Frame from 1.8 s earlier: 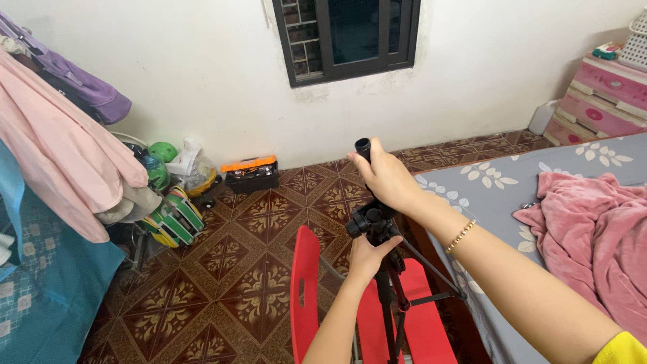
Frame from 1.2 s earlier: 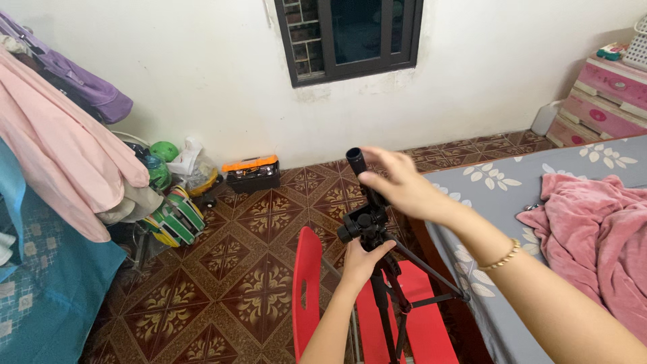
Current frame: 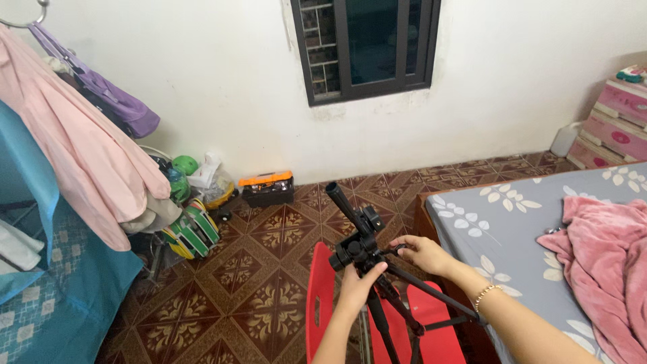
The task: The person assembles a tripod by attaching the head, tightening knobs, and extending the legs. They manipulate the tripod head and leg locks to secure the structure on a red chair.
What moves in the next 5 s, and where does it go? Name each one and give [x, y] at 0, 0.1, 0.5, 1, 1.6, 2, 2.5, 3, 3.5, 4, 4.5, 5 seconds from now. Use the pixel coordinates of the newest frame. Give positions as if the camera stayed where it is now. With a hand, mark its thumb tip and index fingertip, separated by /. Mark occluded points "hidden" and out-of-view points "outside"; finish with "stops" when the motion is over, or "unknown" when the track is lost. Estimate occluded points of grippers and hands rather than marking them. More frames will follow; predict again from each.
black camera tripod: [374, 271] [375, 270] [372, 267] [372, 268] [371, 269] [373, 268] [374, 266] [378, 268] [393, 262] [389, 266] [389, 265] [387, 271]
left hand: [383, 265]/[371, 259] [384, 265]/[373, 262] [384, 264]/[365, 258] [385, 266]/[366, 258] [387, 266]/[362, 254] [388, 266]/[363, 252] [389, 263]/[367, 253] [392, 266]/[373, 257] [407, 263]/[384, 250] [405, 264]/[375, 255] [403, 265]/[375, 253] [396, 299]/[384, 295]
right hand: [399, 253]/[393, 245] [396, 249]/[392, 240] [390, 242]/[390, 239] [392, 244]/[393, 247] [389, 224]/[384, 226] [400, 247]/[399, 252] [392, 225]/[389, 229] [403, 250]/[406, 257] [398, 220]/[394, 224] [418, 245]/[421, 249] [409, 242]/[408, 231] [421, 292]/[423, 276]

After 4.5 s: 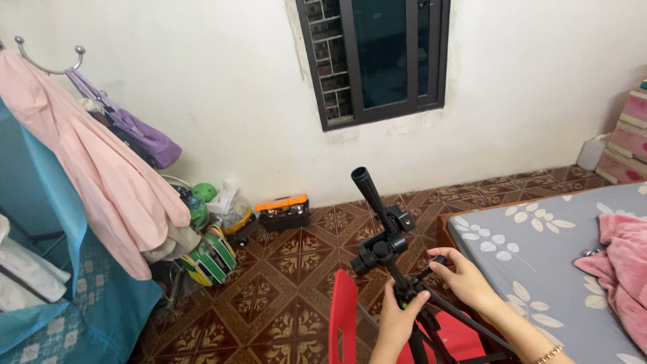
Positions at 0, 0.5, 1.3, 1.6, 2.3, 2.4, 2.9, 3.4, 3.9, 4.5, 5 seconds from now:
black camera tripod: [409, 291] [408, 297] [416, 316] [409, 316] [379, 295] [382, 296] [396, 296] [399, 296] [401, 298] [406, 295] [409, 299]
left hand: [425, 291]/[395, 278] [419, 328]/[407, 322] [426, 343]/[419, 325] [419, 346]/[409, 325] [376, 317]/[366, 298] [356, 298]/[353, 285] [373, 299]/[361, 277] [374, 298]/[363, 278] [373, 294]/[368, 284] [385, 297]/[375, 286] [376, 284]/[387, 303]
right hand: [430, 266]/[428, 255] [446, 319]/[446, 301] [459, 328]/[461, 308] [397, 279]/[401, 252] [374, 266]/[383, 241] [378, 266]/[387, 240] [398, 270]/[404, 245] [402, 272]/[408, 247] [405, 272]/[410, 250] [410, 274]/[416, 254] [411, 277]/[417, 254]

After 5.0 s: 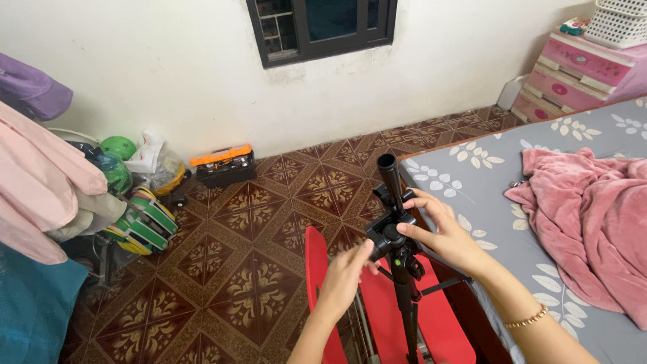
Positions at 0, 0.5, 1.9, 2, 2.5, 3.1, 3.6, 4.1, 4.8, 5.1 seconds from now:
black camera tripod: [400, 253] [403, 252] [397, 254] [398, 258] [376, 266] [303, 294] [301, 291] [296, 287] [288, 285] [299, 285]
left hand: [368, 243]/[376, 259] [369, 242]/[370, 256] [375, 258]/[360, 249] [375, 258]/[360, 250] [378, 286]/[360, 265] [312, 311]/[290, 294] [310, 309]/[287, 294] [298, 305]/[246, 313] [248, 258]/[241, 250] [250, 272]/[242, 258]
right hand: [402, 230]/[405, 206] [404, 231]/[406, 207] [412, 257]/[425, 230] [413, 267]/[423, 253] [394, 287]/[392, 278] [387, 311]/[376, 299] [354, 293]/[348, 287] [270, 254]/[277, 222] [266, 248]/[260, 235] [272, 243]/[264, 248]

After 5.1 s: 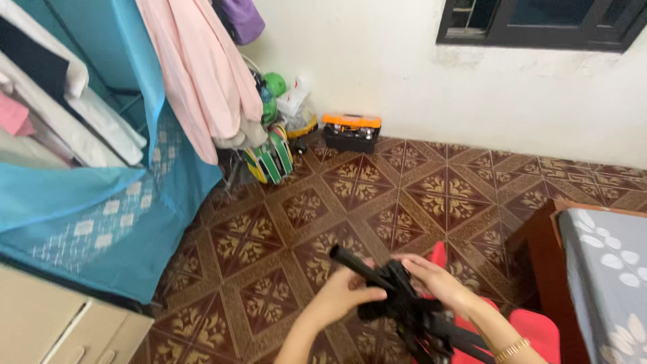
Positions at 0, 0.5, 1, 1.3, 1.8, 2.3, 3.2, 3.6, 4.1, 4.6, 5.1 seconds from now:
left hand: [379, 284]/[369, 258] [372, 295]/[373, 281] [374, 295]/[368, 285] [375, 294]/[367, 285] [376, 294]/[368, 283] [377, 292]/[374, 279] [378, 293]/[375, 279] [378, 293]/[374, 278] [377, 291]/[376, 275] [377, 284]/[383, 268] [390, 281]/[391, 274]
right hand: [405, 258]/[390, 256] [406, 274]/[396, 269] [396, 267]/[388, 265] [403, 260]/[391, 261] [388, 279]/[391, 270] [406, 268]/[402, 265] [409, 268]/[405, 258] [396, 287]/[399, 268] [403, 271]/[389, 270] [404, 269]/[398, 266] [418, 275]/[413, 274]

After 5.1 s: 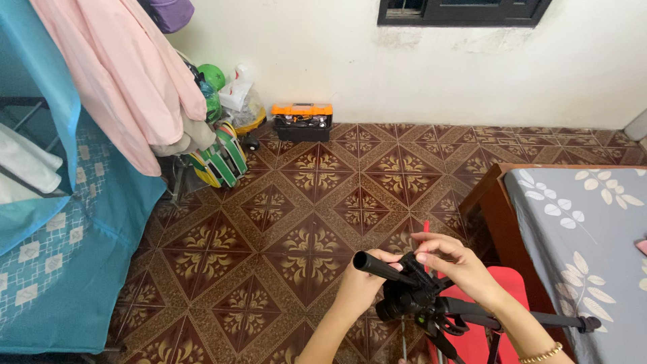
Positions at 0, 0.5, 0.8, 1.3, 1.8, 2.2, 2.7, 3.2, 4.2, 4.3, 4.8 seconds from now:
left hand: [401, 267]/[399, 259] [408, 270]/[403, 258] [410, 262]/[404, 254] [399, 267]/[396, 267] [405, 270]/[399, 269] [403, 265]/[397, 253] [406, 265]/[402, 253] [409, 259]/[408, 253] [402, 267]/[407, 248] [401, 268]/[407, 249] [410, 257]/[391, 263]
right hand: [424, 255]/[417, 255] [418, 253]/[411, 266] [417, 256]/[404, 254] [425, 260]/[416, 256] [426, 251]/[409, 253] [428, 254]/[411, 254] [454, 271]/[442, 261] [473, 286]/[461, 275] [456, 253]/[451, 269] [453, 251]/[448, 269] [471, 271]/[476, 295]

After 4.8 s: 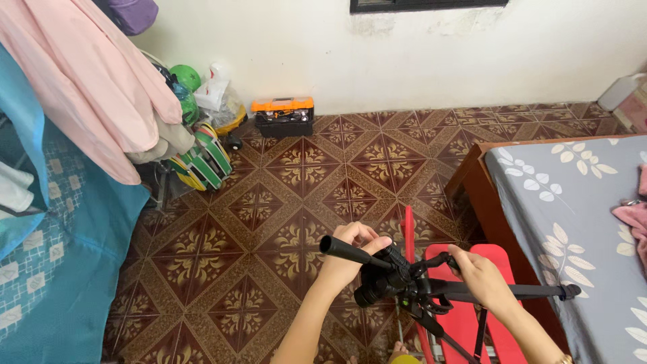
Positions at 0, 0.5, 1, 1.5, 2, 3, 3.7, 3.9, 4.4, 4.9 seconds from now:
black camera tripod: [418, 291] [419, 291] [416, 292] [410, 290] [410, 289] [411, 287] [413, 280] stops
left hand: [388, 240]/[370, 248] [380, 236]/[368, 245] [345, 254]/[345, 236] [326, 231]/[331, 225] [310, 230]/[315, 225] [367, 348]/[362, 343] [302, 203]/[306, 204] [301, 207]/[309, 208] [311, 204]/[317, 206] [318, 207]/[323, 208]
right hand: [451, 249]/[457, 272] [431, 239]/[440, 241] [413, 241]/[425, 239] [432, 257]/[443, 256] [437, 255]/[444, 252] [427, 241]/[439, 248] [433, 240]/[444, 246] [431, 237]/[438, 247] [410, 237]/[420, 242] [414, 226]/[422, 227]

